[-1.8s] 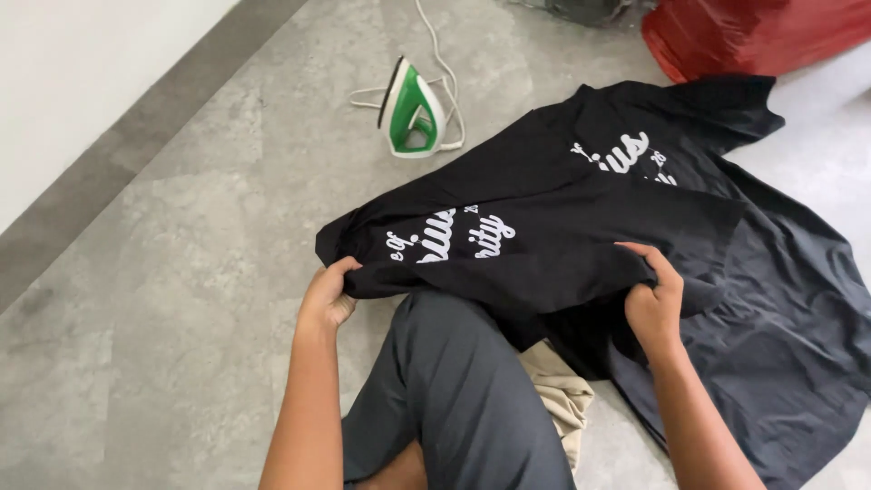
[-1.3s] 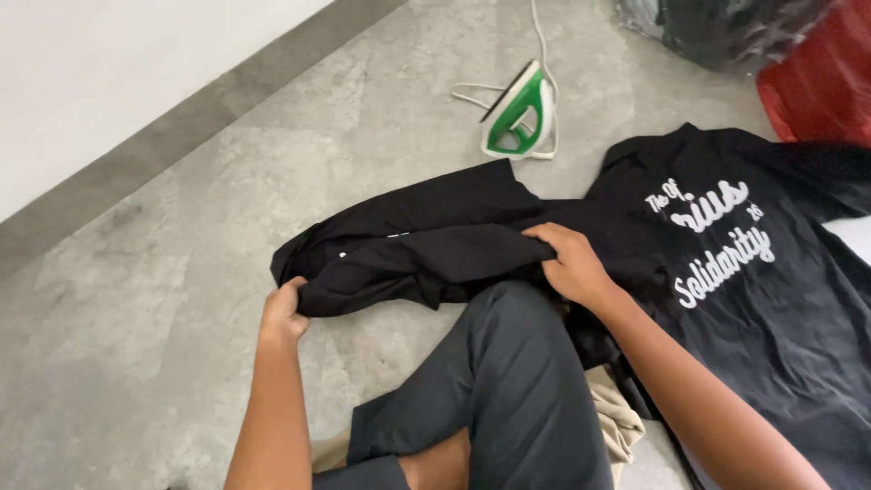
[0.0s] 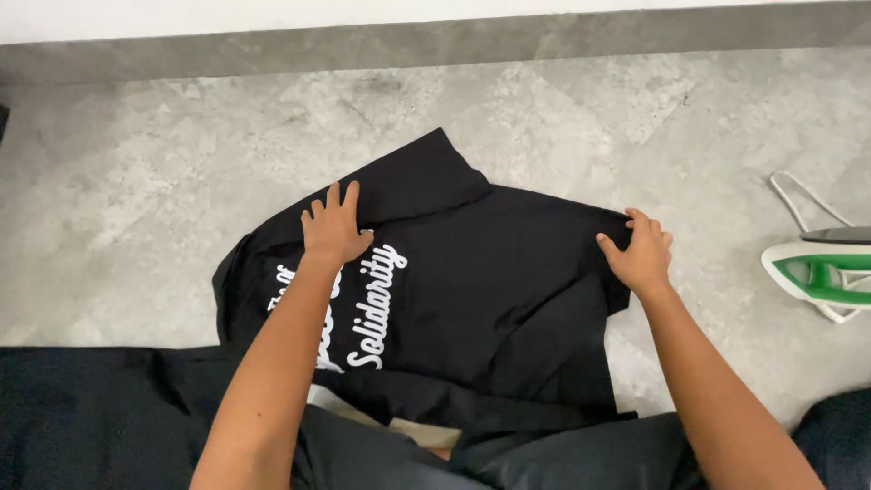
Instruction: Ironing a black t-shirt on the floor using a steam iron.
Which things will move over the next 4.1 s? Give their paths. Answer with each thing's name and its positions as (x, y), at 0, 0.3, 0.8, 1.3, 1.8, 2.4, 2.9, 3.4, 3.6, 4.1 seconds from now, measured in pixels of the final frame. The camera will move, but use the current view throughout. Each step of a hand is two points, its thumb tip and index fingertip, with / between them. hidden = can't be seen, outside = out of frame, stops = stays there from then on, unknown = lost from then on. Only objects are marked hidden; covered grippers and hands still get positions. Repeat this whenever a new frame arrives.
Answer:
black shirt with white lettering: (435, 299) (450, 288) (473, 248) (480, 227) (491, 222) (507, 206) (490, 205) (481, 219) stops
left hand: (364, 233)/(350, 186) (364, 169)/(354, 172) (391, 157)/(368, 145) (380, 118)/(366, 98) (418, 175)/(392, 154) (422, 212)/(406, 192) (355, 318)/(331, 319) (392, 300)/(388, 312) (389, 302)/(384, 304) (327, 295)/(334, 296)
right hand: (601, 238)/(626, 215) (620, 203)/(628, 196) (633, 149)/(652, 115) (622, 143)/(632, 111) (585, 183)/(592, 156) (547, 225)/(553, 197) (623, 306)/(630, 291) (640, 348)/(664, 352) (639, 350)/(660, 354) (673, 317)/(671, 320)

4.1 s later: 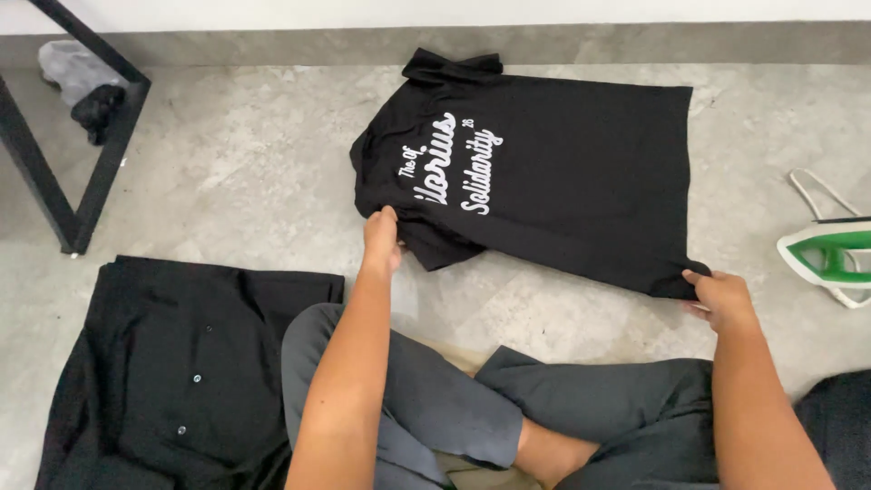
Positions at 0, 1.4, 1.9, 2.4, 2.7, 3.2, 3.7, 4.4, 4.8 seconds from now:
black shirt with white lettering: (524, 174) (523, 184) (525, 182) (522, 186) (530, 187) (528, 198) stops
green and white steam iron: (837, 253) (837, 253) (837, 253) (837, 253) (837, 253) (837, 253) (837, 253) (843, 264) (787, 233)
left hand: (391, 215)/(396, 217) (358, 295)/(343, 280) (470, 277)/(487, 270) (489, 255)/(482, 236) (493, 259)/(479, 219) (527, 258)/(514, 229) (843, 303)/(860, 273) (848, 308)/outside (693, 295)/(698, 281)
right hand: (690, 274)/(689, 279) (687, 304)/(690, 309) (650, 259)/(662, 238) (641, 245)/(666, 226) (627, 245)/(652, 225) (667, 239)/(683, 237) outside outside outside

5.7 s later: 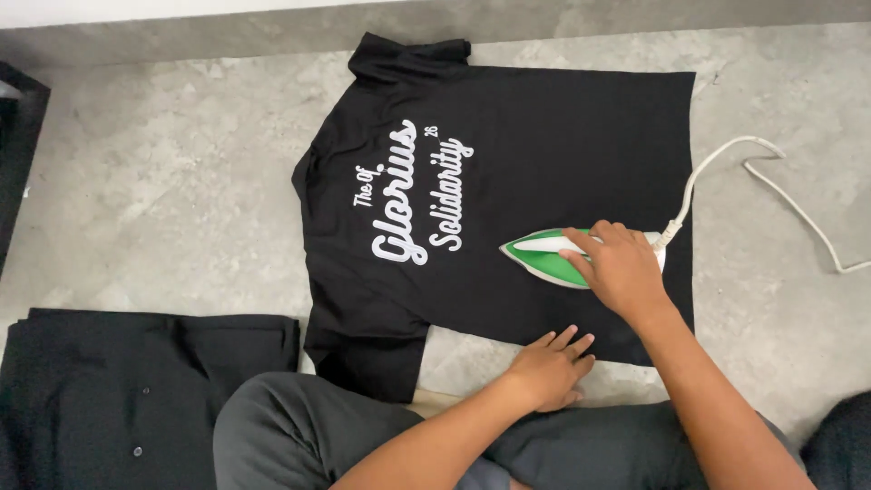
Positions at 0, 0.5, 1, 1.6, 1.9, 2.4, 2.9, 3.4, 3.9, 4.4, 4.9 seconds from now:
green and white steam iron: (572, 256) (611, 255) (628, 267) (631, 257) (620, 268) (657, 277) (647, 307) (623, 287) (582, 270) (558, 253) (549, 245)
left hand: (576, 395)/(588, 358) (576, 391)/(590, 359) (580, 392)/(593, 368) (580, 391)/(591, 369) (582, 392)/(591, 370) (581, 396)/(594, 375) (584, 394)/(595, 379) (482, 289)/(468, 273) (590, 398)/(603, 382) (645, 394)/(664, 367) (661, 388)/(659, 381)
right hand: (567, 253)/(571, 232) (618, 251)/(615, 235) (640, 263)/(639, 244) (637, 236)/(646, 221) (620, 250)/(627, 237) (658, 257)/(668, 244) (657, 316)/(651, 293) (621, 278)/(625, 260) (567, 263)/(572, 245) (540, 244)/(546, 227) (530, 232)/(536, 217)

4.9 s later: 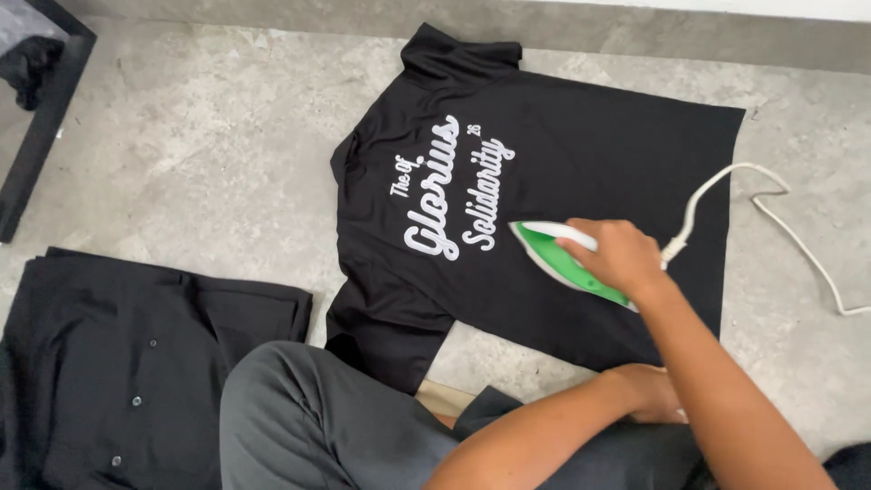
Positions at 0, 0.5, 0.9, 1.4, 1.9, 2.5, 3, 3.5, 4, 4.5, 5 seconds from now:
green and white steam iron: (576, 259) (670, 280) (600, 269) (516, 235) (467, 212) (443, 212) (439, 222) (433, 223) (429, 219) (411, 213) (441, 238)
left hand: (669, 414)/(667, 407) (547, 279)/(529, 245) (507, 269)/(500, 244) (351, 189)/(333, 195) (357, 178)/(343, 187) (355, 185)/(345, 191) (358, 227)/(350, 220) (356, 254)/(351, 246) (353, 254)/(346, 244) (362, 231)/(359, 232) (358, 229)/(349, 219)
right hand: (565, 243)/(572, 230) (666, 258)/(679, 251) (595, 253)/(604, 238) (508, 224)/(518, 213) (460, 207)/(468, 196) (430, 202)/(439, 192) (426, 215)/(434, 204) (420, 216)/(429, 206) (412, 204)/(427, 194) (389, 195)/(407, 186) (424, 225)/(437, 215)

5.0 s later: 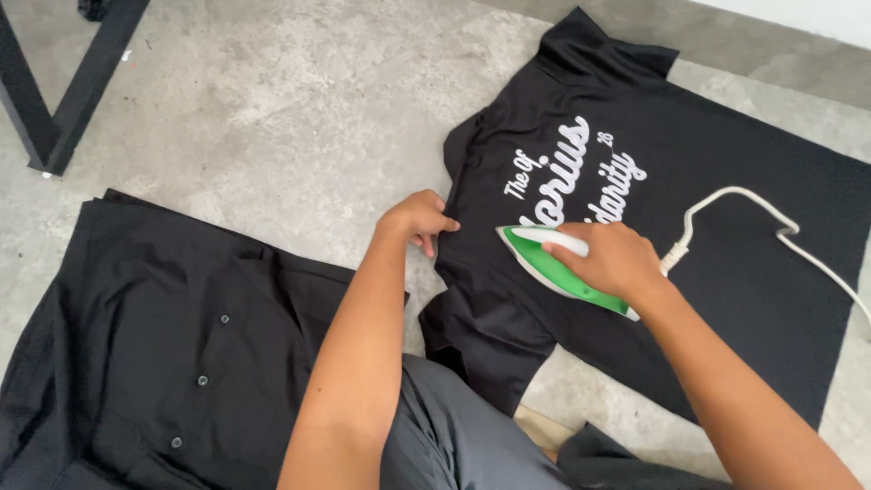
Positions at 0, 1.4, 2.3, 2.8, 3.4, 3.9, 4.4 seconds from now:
green and white steam iron: (565, 264) (525, 262) (549, 286) (594, 308) (622, 297) (599, 274) (557, 246)
left hand: (451, 228)/(435, 212) (434, 272)/(427, 263) (434, 275)/(429, 266) (436, 270)/(431, 263) (437, 267)/(433, 262) (434, 269)/(429, 263) (428, 268)/(426, 261)
right hand: (552, 247)/(559, 235) (512, 251)/(520, 235) (534, 281)/(538, 266) (585, 306)/(589, 290) (614, 274)/(622, 268) (586, 254)/(596, 242) (542, 226)/(550, 215)

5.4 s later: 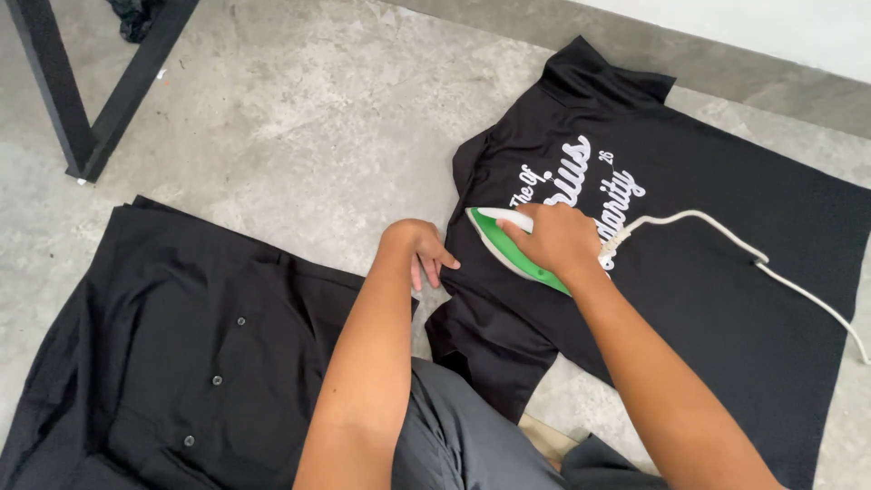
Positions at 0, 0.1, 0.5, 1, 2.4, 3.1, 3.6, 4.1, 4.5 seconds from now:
green and white steam iron: (521, 245) (522, 246) (534, 248) (566, 256) (522, 268) (522, 273) (527, 277) (518, 275) (521, 272)
left hand: (452, 271)/(437, 277) (452, 271)/(436, 276) (451, 272)/(435, 274) (446, 271)/(432, 271) (437, 271)/(436, 268) stops
right hand: (506, 224)/(519, 215) (504, 225)/(518, 216) (516, 228)/(530, 219) (552, 233)/(565, 227) (504, 263)/(513, 249) (506, 269)/(514, 256) (509, 273)/(518, 260) (499, 272)/(508, 257) (505, 260)/(517, 248)

